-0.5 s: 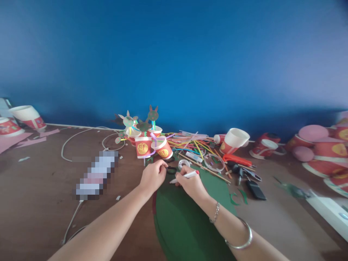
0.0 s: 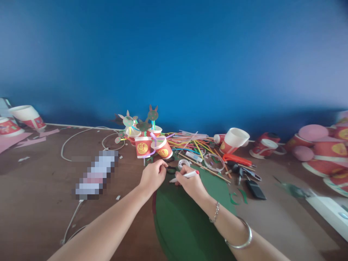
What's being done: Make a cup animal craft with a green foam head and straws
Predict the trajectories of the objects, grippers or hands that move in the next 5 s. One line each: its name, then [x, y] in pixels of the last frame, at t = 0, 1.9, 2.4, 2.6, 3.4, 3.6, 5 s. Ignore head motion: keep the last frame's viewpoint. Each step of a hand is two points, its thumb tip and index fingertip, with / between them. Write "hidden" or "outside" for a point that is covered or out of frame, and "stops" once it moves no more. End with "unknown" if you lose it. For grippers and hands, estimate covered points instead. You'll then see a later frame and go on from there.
white marker with red ends: [185, 177] [184, 202] [187, 190] [198, 162] [203, 157] stops
black-handled scissors: [237, 172] [237, 172] [237, 172] [237, 172] [237, 172] [237, 172] [216, 155]
large curved green foam sheet: [188, 202] [188, 202] [188, 202] [188, 202] [188, 202] [188, 202] [203, 193]
left hand: [162, 167]/[167, 168] [176, 181]/[184, 172] [172, 179]/[176, 162] [168, 168]/[171, 162] [156, 165]/[162, 157] [156, 162]/[160, 153] [193, 204]/[192, 185]
right hand: [177, 173]/[181, 179] [175, 188]/[174, 199] [178, 178]/[183, 195] [199, 157]/[199, 172] [168, 177]/[164, 168] [170, 172]/[162, 164] [224, 167]/[225, 155]

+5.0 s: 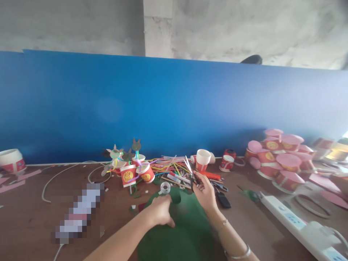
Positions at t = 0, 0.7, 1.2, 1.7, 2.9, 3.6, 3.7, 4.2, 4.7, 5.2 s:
black-handled scissors: [192, 175] [196, 176] [196, 182] [178, 194] [181, 191] [181, 194] [181, 194] [179, 197] stops
large curved green foam sheet: [177, 209] [168, 174] [142, 171] [142, 178] [141, 176] [140, 171] [140, 171] [144, 166] [148, 167] [152, 168]
left hand: [174, 225]/[172, 206] [166, 181]/[167, 186] [160, 180]/[162, 185] [158, 180]/[165, 187] [157, 180]/[162, 188] [155, 177]/[160, 185] [154, 177]/[158, 185] [157, 177]/[156, 189] [160, 179]/[158, 192] [162, 181]/[159, 195]
right hand: [194, 183]/[194, 173] [193, 179]/[188, 176] [189, 182]/[188, 183] [175, 197]/[173, 199] [175, 194]/[177, 199] [175, 201]/[179, 203] [175, 202]/[179, 205] [174, 206]/[178, 208] [173, 205]/[178, 208] [174, 205]/[181, 209]

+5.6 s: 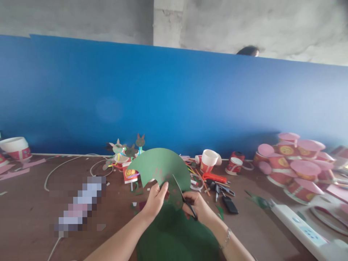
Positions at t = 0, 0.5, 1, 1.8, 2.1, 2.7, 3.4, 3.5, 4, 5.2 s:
black-handled scissors: [183, 197] [184, 197] [185, 198] [187, 199] [187, 198] [189, 197] [199, 206] [200, 208] [197, 214] [199, 182]
large curved green foam sheet: [161, 167] [166, 170] [168, 173] [172, 175] [174, 177] [179, 181] [185, 198] [185, 201] [184, 215] [177, 230]
green foam strip with red markings: hidden hidden hidden [174, 215] [175, 219] [172, 218] [163, 221] [161, 221] [159, 222] [174, 192]
left hand: [168, 182]/[165, 194] [172, 186]/[169, 199] [166, 182]/[161, 195] [171, 186]/[161, 198] [174, 188]/[164, 200] [175, 187]/[166, 198] [177, 195]/[166, 204] [178, 198]/[166, 206] [178, 207]/[172, 215] unknown
right hand: [180, 207]/[180, 208] [179, 207]/[180, 207] [180, 208]/[182, 209] [180, 209]/[184, 210] [180, 208]/[183, 210] [183, 204]/[187, 208] [196, 216]/[199, 219] [197, 219]/[199, 221] [196, 227]/[196, 226] [189, 187]/[191, 183]

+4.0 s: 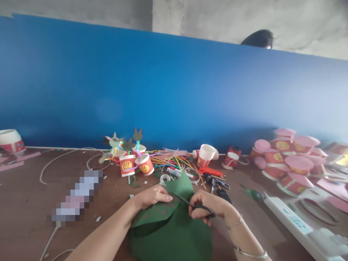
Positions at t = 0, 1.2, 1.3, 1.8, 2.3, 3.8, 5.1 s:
black-handled scissors: [192, 205] [196, 176] [196, 175] [176, 179] [170, 186] [172, 184] [169, 186]
large curved green foam sheet: [179, 207] [172, 220] [172, 220] hidden hidden hidden hidden
green foam strip with red markings: [155, 212] [170, 184] [172, 175] [153, 177] [147, 179] [149, 178] [146, 172]
right hand: [191, 217]/[192, 217] [185, 180]/[188, 176] [186, 177]/[190, 175] [169, 179]/[171, 183] [164, 187]/[164, 190] [164, 185]/[167, 188] [161, 188]/[165, 190]

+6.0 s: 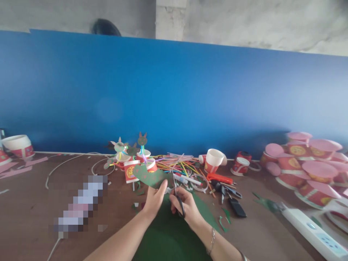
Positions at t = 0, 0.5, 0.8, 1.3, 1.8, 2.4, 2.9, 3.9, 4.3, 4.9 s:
black-handled scissors: [176, 194] [176, 194] [176, 194] [176, 193] [177, 194] [187, 187] [180, 193] [174, 196] stops
green foam strip with red markings: [150, 176] [150, 174] [151, 173] [153, 172] [154, 171] [180, 172] [164, 159] [182, 174] stops
left hand: [166, 180]/[167, 180] [167, 180]/[167, 187] [166, 179]/[164, 190] [166, 180]/[167, 187] [165, 179]/[166, 181] [176, 189]/[176, 187] [163, 178]/[161, 175] [165, 179]/[164, 183] stops
right hand: [168, 197]/[171, 197] [167, 197]/[172, 198] [167, 197]/[171, 198] [167, 197]/[172, 198] [167, 195]/[172, 198] [179, 186]/[181, 191] [173, 192]/[172, 196] [167, 201]/[169, 205] stops

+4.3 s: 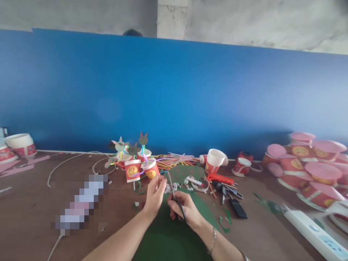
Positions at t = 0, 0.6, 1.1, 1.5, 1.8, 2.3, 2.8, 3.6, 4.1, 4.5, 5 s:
right hand: [167, 201]/[169, 205] [167, 202]/[170, 205] [167, 201]/[170, 205] [167, 201]/[170, 204] [167, 200]/[169, 203] [166, 198]/[168, 201] [165, 195]/[168, 198] [166, 196]/[171, 201] [168, 197]/[172, 201] [170, 196]/[172, 200] [170, 197]/[182, 212]

